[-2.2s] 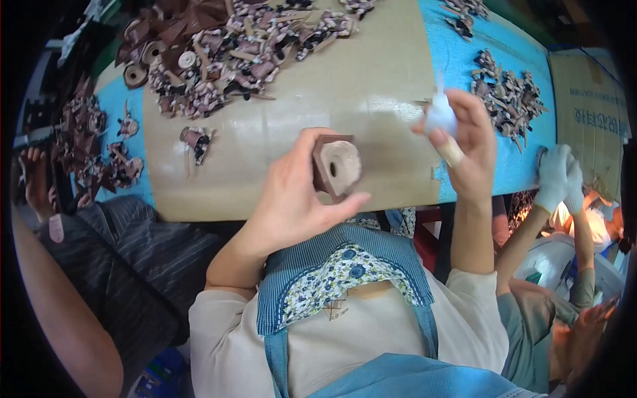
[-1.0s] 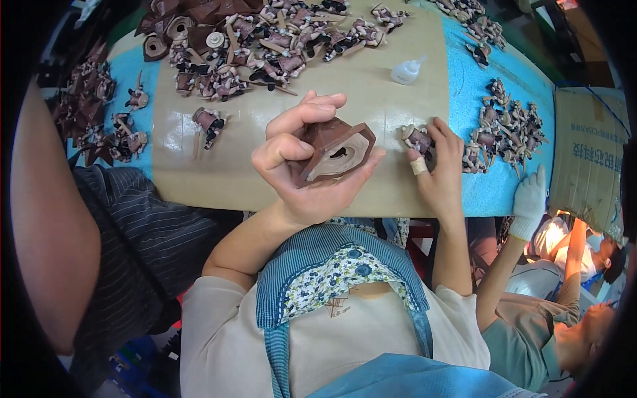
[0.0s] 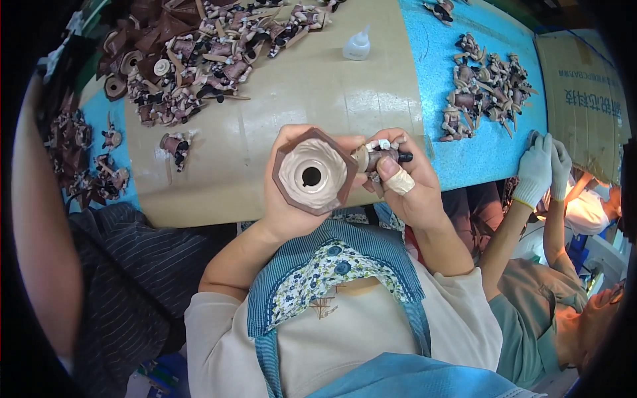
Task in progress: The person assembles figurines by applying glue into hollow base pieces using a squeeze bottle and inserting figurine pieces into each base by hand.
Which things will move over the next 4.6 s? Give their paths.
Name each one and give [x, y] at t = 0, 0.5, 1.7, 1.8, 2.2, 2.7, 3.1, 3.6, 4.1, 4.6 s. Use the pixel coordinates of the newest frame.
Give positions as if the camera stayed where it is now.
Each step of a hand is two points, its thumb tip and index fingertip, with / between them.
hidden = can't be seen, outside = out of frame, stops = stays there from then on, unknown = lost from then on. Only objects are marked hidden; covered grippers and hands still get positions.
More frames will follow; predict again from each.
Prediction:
translucent glue squeeze bottle: [357, 47] [357, 47] [357, 47] [357, 47] [357, 47] [367, 62] [410, 60] [409, 135] [421, 169] [413, 181]
brown hollow pointed base: [314, 173] [313, 160] [343, 175] [342, 173] [265, 143] [243, 131] stops
small painted figurine: [381, 157] [392, 152] [367, 162] [363, 156] [294, 145] [263, 144] stops
brown hollow pointed base: hidden hidden hidden hidden hidden hidden outside [340, 138] [346, 164] [348, 166]
left hand: [362, 188]/[329, 134] [356, 210]/[322, 127] [374, 214]/[369, 142] [356, 213]/[366, 146] [273, 163]/[280, 89] outside outside [321, 119]/[356, 110] [375, 205]/[354, 133] [379, 208]/[357, 136]
right hand: [383, 160]/[373, 143] [381, 167]/[384, 135] [373, 182]/[358, 130] [388, 168]/[352, 139] [380, 87]/[394, 37] [360, 76]/[359, 55] [401, 66]/[395, 44] [413, 144]/[388, 106] [413, 183]/[426, 150] [423, 187]/[422, 162]

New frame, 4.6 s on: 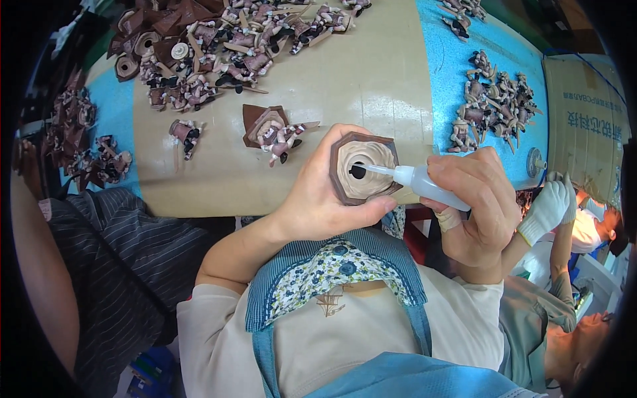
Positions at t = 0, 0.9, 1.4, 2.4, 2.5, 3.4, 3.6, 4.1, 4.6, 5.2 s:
translucent glue squeeze bottle: [430, 186] [393, 82] [377, 66] stops
brown hollow pointed base: [363, 168] [329, 142] [339, 130] [321, 125] [331, 132] [349, 151] [352, 156] [380, 179] [381, 195] [374, 185]
small painted figurine: hidden hidden hidden [452, 148] [437, 156] [418, 176] [443, 168] [411, 191] [406, 213] [400, 188]
left hand: [391, 211]/[374, 140] [347, 179]/[332, 107] [362, 153]/[324, 105] [358, 169]/[293, 97] [367, 183]/[328, 92] [395, 194]/[367, 130] [377, 216]/[358, 122] [391, 220]/[395, 152] [392, 232]/[397, 171] [382, 228]/[399, 177]
right hand: [435, 193]/[439, 169] [385, 93]/[387, 66] [467, 136]/[483, 135] [446, 155]/[447, 134] [436, 166]/[425, 149] [401, 186]/[410, 162] [433, 179]/[436, 154] [406, 199]/[411, 177] [402, 219]/[408, 204] [420, 191]/[400, 173]

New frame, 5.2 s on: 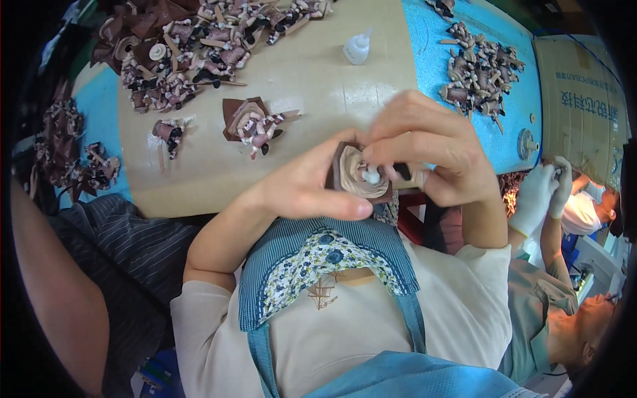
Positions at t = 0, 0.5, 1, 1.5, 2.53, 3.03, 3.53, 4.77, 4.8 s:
translucent glue squeeze bottle: [357, 49] [357, 49] [376, 68] [374, 72] [398, 74] [436, 94] [416, 148] [418, 102] [411, 92]
brown hollow pointed base: [241, 117] [241, 117] [241, 117] [258, 99] hidden hidden hidden hidden hidden
brown hollow pointed base: [357, 171] [272, 170] [273, 145] [264, 134] hidden hidden hidden hidden hidden
small painted figurine: [384, 172] [298, 166] [301, 139] [293, 127] hidden hidden hidden hidden hidden
brown hollow pointed base: hidden hidden hidden hidden outside [337, 84] [328, 144] [322, 138] [316, 134]
left hand: [367, 215]/[384, 162] [282, 192]/[277, 143] [288, 164]/[274, 114] [282, 172]/[282, 110] outside [354, 109]/[337, 74] [354, 184]/[337, 115] [340, 168]/[317, 107] [333, 165]/[308, 103]
right hand: [406, 175]/[382, 157] [358, 80]/[372, 39] [368, 68]/[370, 56] [365, 71]/[366, 60] [389, 72]/[392, 48] [430, 96]/[433, 74] [404, 162]/[419, 131] [407, 113]/[414, 80] [401, 105]/[407, 72]

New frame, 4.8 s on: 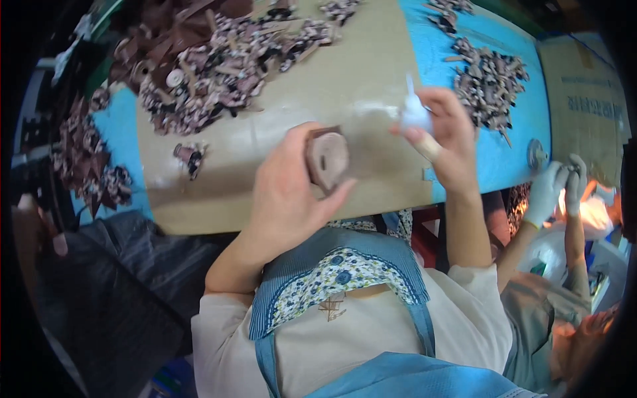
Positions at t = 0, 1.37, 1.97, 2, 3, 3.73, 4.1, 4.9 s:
translucent glue squeeze bottle: [415, 115] [355, 62] stops
brown hollow pointed base: [327, 159] [304, 145] [316, 157] [315, 155] [359, 176] [358, 180] [361, 186] [361, 165]
small painted figurine: hidden [432, 120] [379, 162] [379, 165] [387, 180] [379, 189] [380, 181] [385, 167]
left hand: [345, 188]/[319, 130] [355, 150]/[269, 146] [365, 183]/[320, 126] [364, 180]/[320, 127] [383, 207]/[364, 143] [382, 211]/[372, 145] [370, 236]/[383, 171] [393, 183]/[361, 134]
right hand: [407, 128]/[411, 95] [432, 138]/[443, 114] [372, 184]/[381, 139] [369, 185]/[382, 144] [381, 193]/[381, 168] [376, 200]/[373, 180] [389, 193]/[365, 162] [386, 155]/[388, 152]

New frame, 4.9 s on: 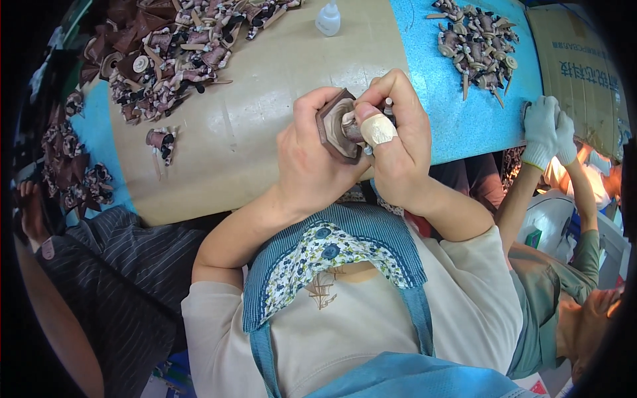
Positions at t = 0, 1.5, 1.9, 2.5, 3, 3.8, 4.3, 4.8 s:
translucent glue squeeze bottle: [328, 20] [408, 35] [456, 84] [393, 157] [390, 156] [425, 132] [333, 22] [328, 20]
brown hollow pointed base: [339, 126] [256, 109] stops
small painted figurine: [366, 126] [287, 102] stops
brown hollow pointed base: hidden outside [326, 115] [325, 147] [327, 146] [331, 142] [286, 99] [278, 90]
left hand: [377, 144]/[336, 91] outside [361, 155]/[338, 79] [363, 191]/[335, 113] [363, 190]/[338, 115] [366, 177]/[335, 114] [307, 137]/[262, 59] [330, 92]/[241, 84]
right hand: [365, 110]/[367, 109] [387, 48]/[393, 13] [439, 98]/[441, 61] [394, 169]/[404, 137] [393, 168]/[399, 138] [413, 148]/[432, 110] [349, 34]/[340, 7] outside

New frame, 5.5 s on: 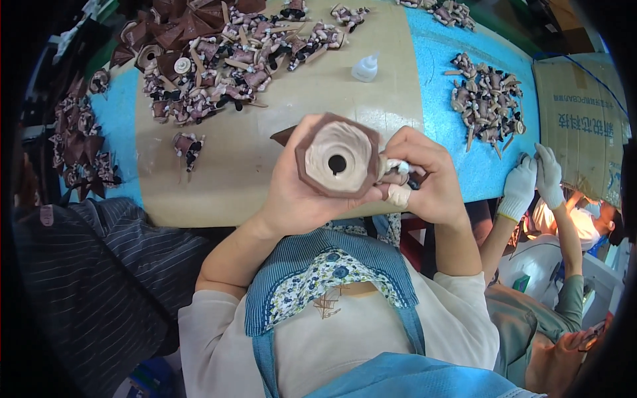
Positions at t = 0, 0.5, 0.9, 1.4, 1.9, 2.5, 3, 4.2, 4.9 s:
translucent glue squeeze bottle: [365, 69] [365, 69] [365, 69] [365, 69] [365, 69] [365, 69] [365, 69] [367, 78] [405, 149]
brown hollow pointed base: [337, 157] [331, 160] [332, 154] [365, 183] [367, 195] [356, 181] [343, 206] hidden hidden
small painted figurine: [397, 172] [394, 176] [410, 162] [389, 186] [388, 208] [382, 181] [375, 209] hidden hidden
brown hollow pointed base: hidden hidden hidden hidden hidden hidden hidden [144, 31] [327, 114]
left hand: [374, 198]/[350, 129] [378, 187]/[353, 142] [368, 201]/[339, 130] [383, 215]/[374, 152] [386, 228]/[385, 168] [383, 205]/[364, 146] [355, 242]/[354, 181] [152, 45]/[163, 20] [288, 118]/[321, 111]
right hand: [373, 192]/[377, 159] [370, 196]/[381, 173] [391, 180]/[399, 150] [387, 197]/[393, 172] [386, 214]/[385, 195] [373, 189]/[374, 163] [410, 210]/[390, 181] [361, 88]/[363, 73] [411, 152]/[382, 126]

